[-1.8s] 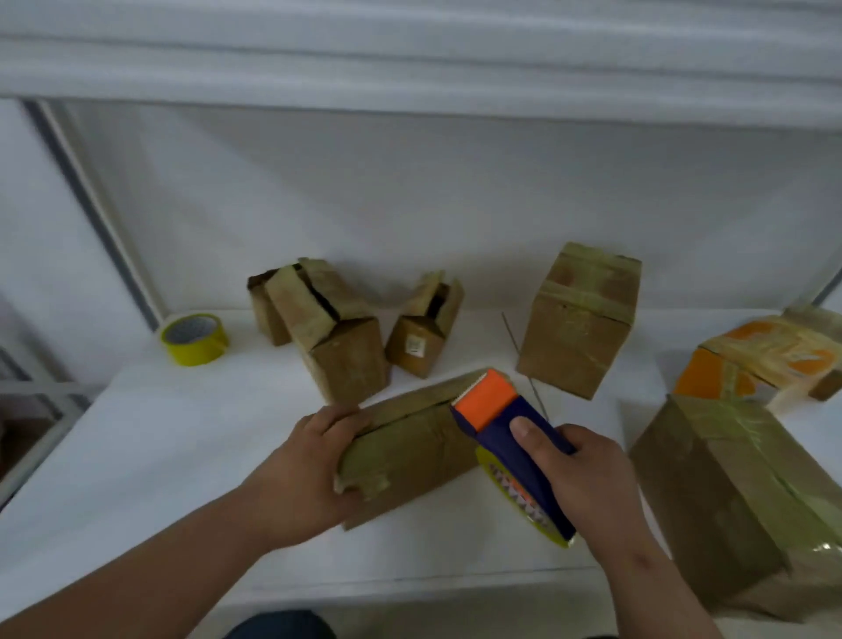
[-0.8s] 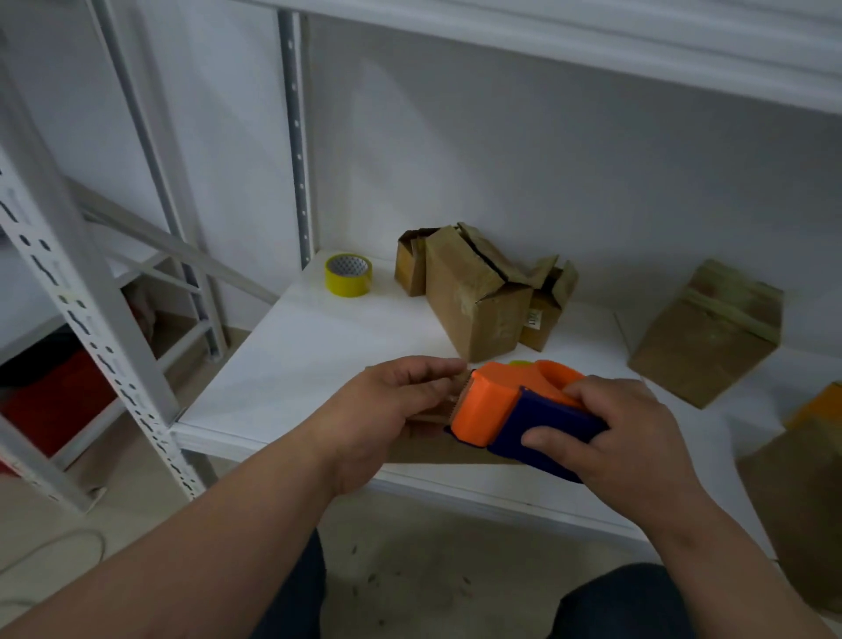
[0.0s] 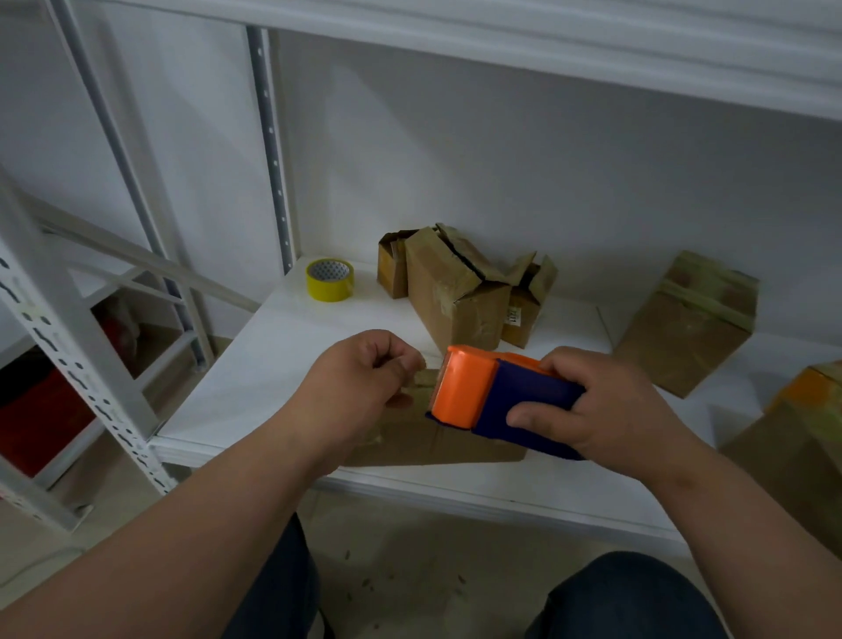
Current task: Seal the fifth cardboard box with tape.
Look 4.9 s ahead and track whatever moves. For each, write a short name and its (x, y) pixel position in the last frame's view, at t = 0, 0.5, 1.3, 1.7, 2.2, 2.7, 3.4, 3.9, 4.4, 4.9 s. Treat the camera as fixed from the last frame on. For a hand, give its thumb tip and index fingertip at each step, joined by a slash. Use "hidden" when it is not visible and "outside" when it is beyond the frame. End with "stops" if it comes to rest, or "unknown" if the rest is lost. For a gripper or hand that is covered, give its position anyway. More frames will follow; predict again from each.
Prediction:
long narrow cardboard box: (428, 435) (428, 435) (428, 435) (428, 435) (424, 413) (412, 407) (402, 404) (401, 396) (421, 394) (421, 394)
blue and orange tape dispenser: (510, 402) (589, 365) (618, 373) (603, 388) (588, 416) (585, 421) (582, 430) (599, 414) (574, 417) (559, 427)
left hand: (407, 356)/(419, 367) (301, 345)/(311, 340) (323, 374)/(319, 388) (340, 393)/(339, 410) (442, 412)/(415, 356) (484, 430)/(476, 363) (495, 443)/(490, 361) (498, 438)/(483, 351) (516, 379)/(522, 395) (496, 378)/(501, 404)
right hand: (515, 420)/(530, 393) (584, 352)/(595, 367) (582, 358)/(608, 370) (564, 375)/(594, 387) (554, 394)/(578, 410) (553, 397)/(573, 415) (543, 401)/(571, 422) (571, 383)/(594, 409) (580, 412)/(579, 414) (563, 419)/(561, 418)

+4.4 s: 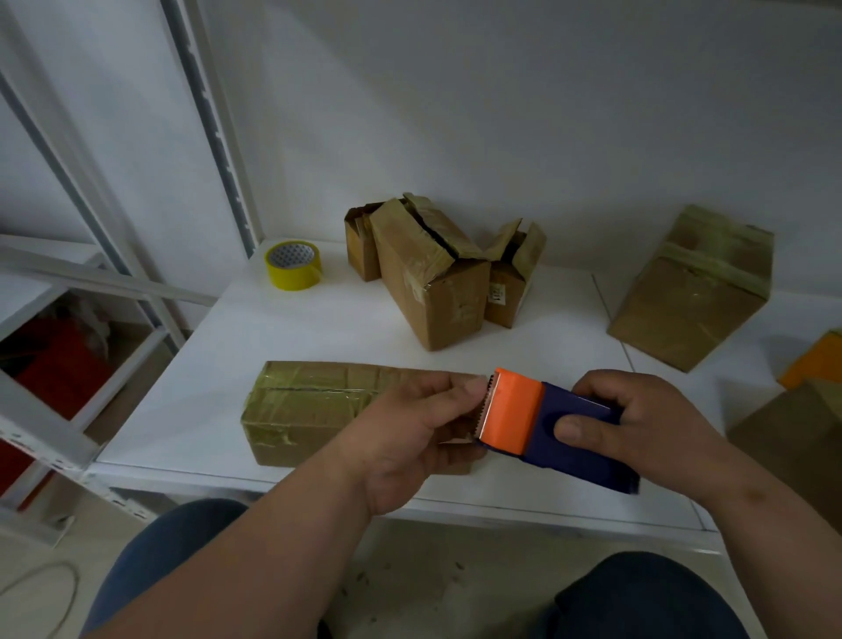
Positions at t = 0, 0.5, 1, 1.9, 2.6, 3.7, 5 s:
blue and orange tape dispenser: (558, 431) (538, 447) (506, 422) (647, 425) (595, 385) (626, 388) (701, 325)
left hand: (485, 388)/(497, 401) (457, 392)/(471, 414) (405, 387)/(418, 398) (151, 352)/(165, 355) (417, 391)/(431, 374) (448, 379)/(457, 399) (493, 402)/(486, 430)
right hand: (563, 430)/(565, 421) (540, 444)/(542, 430) (507, 448)/(511, 415) (606, 423)/(627, 420) (605, 397)/(585, 383) (646, 397)/(600, 371) outside/(703, 312)

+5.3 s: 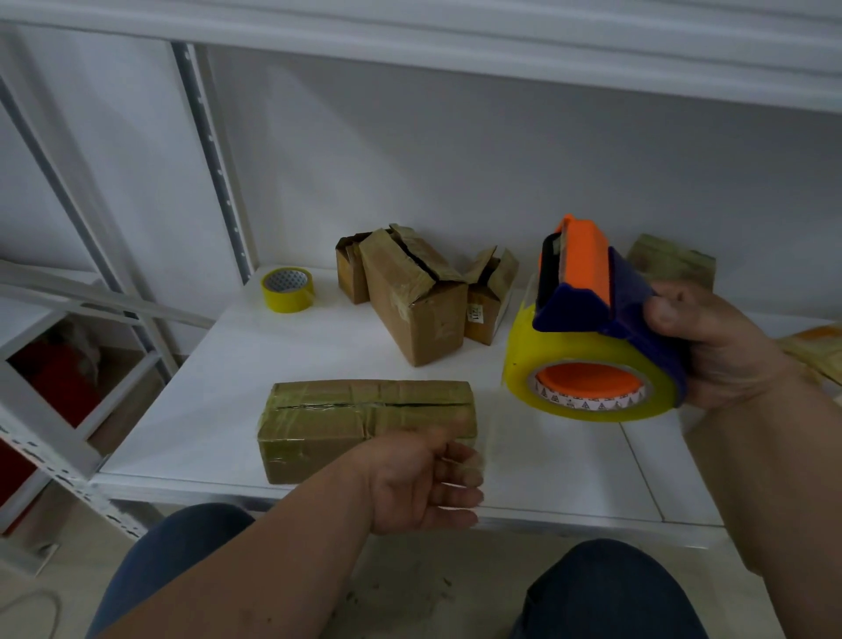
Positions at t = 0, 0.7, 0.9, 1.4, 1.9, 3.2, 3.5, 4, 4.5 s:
blue and orange tape dispenser: (596, 325) (557, 346) (535, 327) (588, 385) (547, 393) (533, 401) (530, 397) (535, 404) (537, 409)
left hand: (472, 421)/(477, 462) (386, 403)/(394, 430) (423, 406)/(456, 500) (349, 373)/(358, 371) (287, 336)/(299, 335) (275, 388)/(273, 406) (273, 385)/(280, 409) (270, 404)/(283, 414) (253, 393)/(261, 390)
right hand: (673, 327)/(583, 314) (590, 359)/(543, 342) (588, 330)/(527, 322) (631, 393)/(572, 387) (552, 398)/(543, 398) (512, 406)/(526, 403) (503, 399)/(526, 400) (496, 387)/(529, 401) (497, 388)/(532, 402)

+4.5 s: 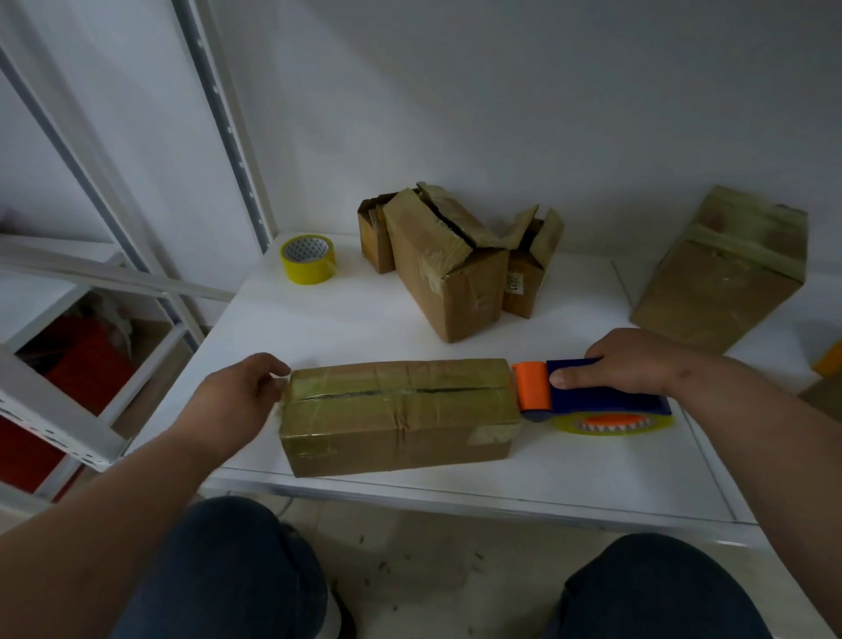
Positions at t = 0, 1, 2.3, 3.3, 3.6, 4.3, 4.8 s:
long narrow cardboard box: (400, 415) (387, 411) (358, 408) (401, 396) (407, 395) (401, 381) (401, 381)
blue and orange tape dispenser: (592, 395) (589, 398) (569, 422) (626, 408) (604, 425) (569, 443) (543, 468)
left hand: (274, 375)/(283, 371) (484, 442)/(452, 344) (441, 429)/(426, 344) (499, 436)/(480, 386) (508, 457)/(474, 393) (437, 390)/(426, 355) (464, 427)/(462, 433)
right hand: (545, 372)/(584, 387) (541, 378)/(582, 392) (511, 387)/(552, 384) (599, 351)/(635, 398) (591, 369)/(616, 423) (586, 412)/(591, 445) (560, 447)/(567, 469)

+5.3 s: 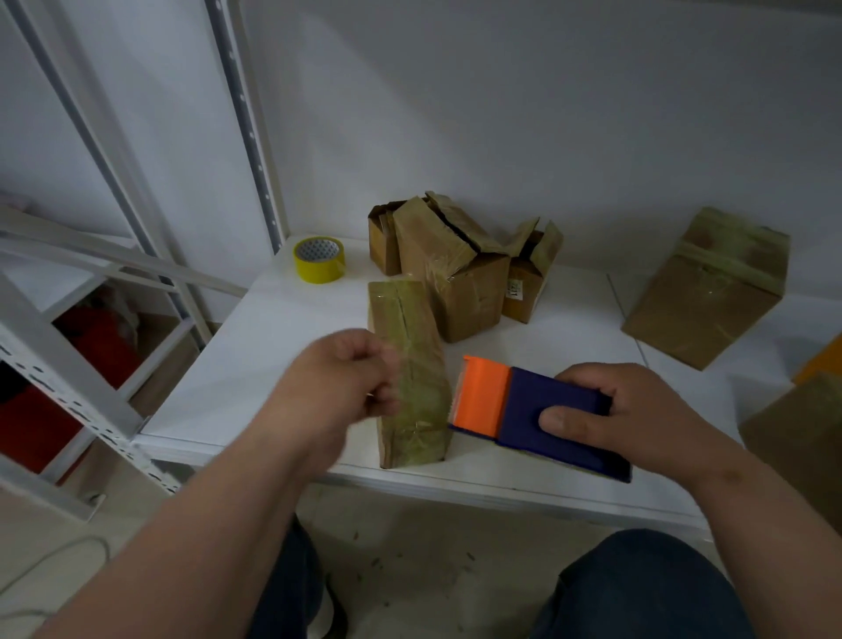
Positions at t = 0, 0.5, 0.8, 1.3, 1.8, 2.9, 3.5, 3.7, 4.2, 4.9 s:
blue and orange tape dispenser: (539, 418) (578, 378) (565, 380) (526, 395) (529, 401) (546, 396) (530, 412) (545, 423) (545, 415) (529, 461)
left hand: (391, 362)/(399, 366) (344, 382)/(351, 382) (352, 404)/(355, 392) (361, 412)/(371, 396) (411, 371)/(393, 327) (427, 416)/(410, 353) (429, 416)/(412, 352) (424, 415)/(420, 359) (433, 360)/(433, 365) (442, 406)/(464, 427)
right hand: (545, 419)/(541, 412) (548, 346)/(560, 366) (529, 358)/(549, 368) (490, 382)/(516, 386) (494, 385)/(518, 391) (525, 384)/(536, 392) (475, 379)/(504, 383) (490, 394)/(525, 394) (548, 399)/(558, 415) (542, 451)/(544, 464)

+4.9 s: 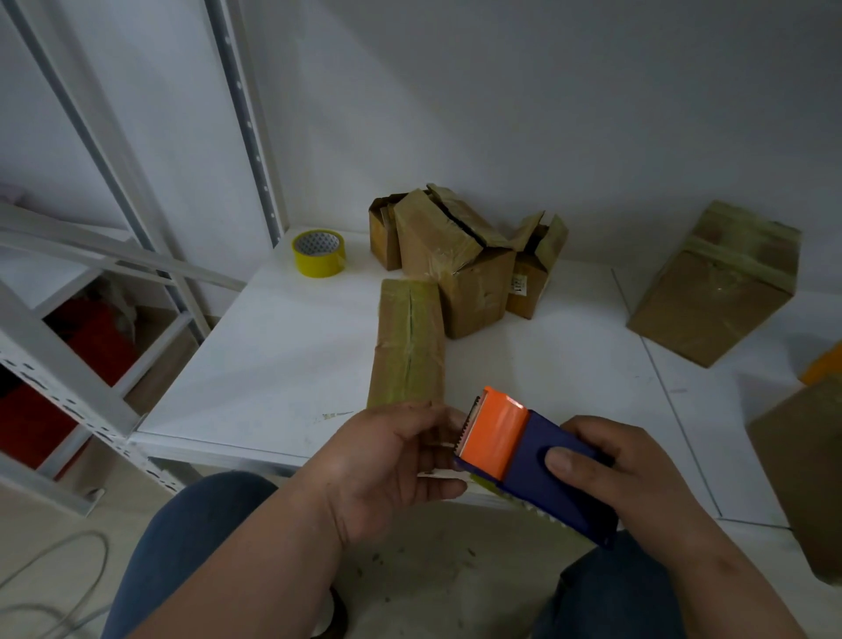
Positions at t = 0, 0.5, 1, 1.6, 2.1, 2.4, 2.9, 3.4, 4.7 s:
long narrow cardboard box: (408, 366) (408, 366) (408, 366) (408, 366) (408, 366) (408, 366) (410, 368) (417, 363) (399, 395)
blue and orange tape dispenser: (537, 465) (510, 456) (584, 420) (594, 413) (541, 424) (521, 423) (526, 440) (565, 448) (597, 414)
left hand: (447, 407)/(470, 430) (426, 399)/(434, 420) (316, 326)/(327, 343) (346, 389)/(351, 398) (358, 396)/(356, 398) (352, 389)/(362, 353) (436, 413)/(391, 353) (447, 447)/(393, 353) (346, 439)/(359, 357)
right hand: (551, 456)/(552, 468) (520, 480)/(523, 451) (595, 425)/(580, 413) (572, 388)/(582, 404) (500, 413)/(535, 420) (475, 415)/(513, 418) (475, 407)/(509, 415) (518, 400)/(542, 420) (579, 373)/(588, 403)

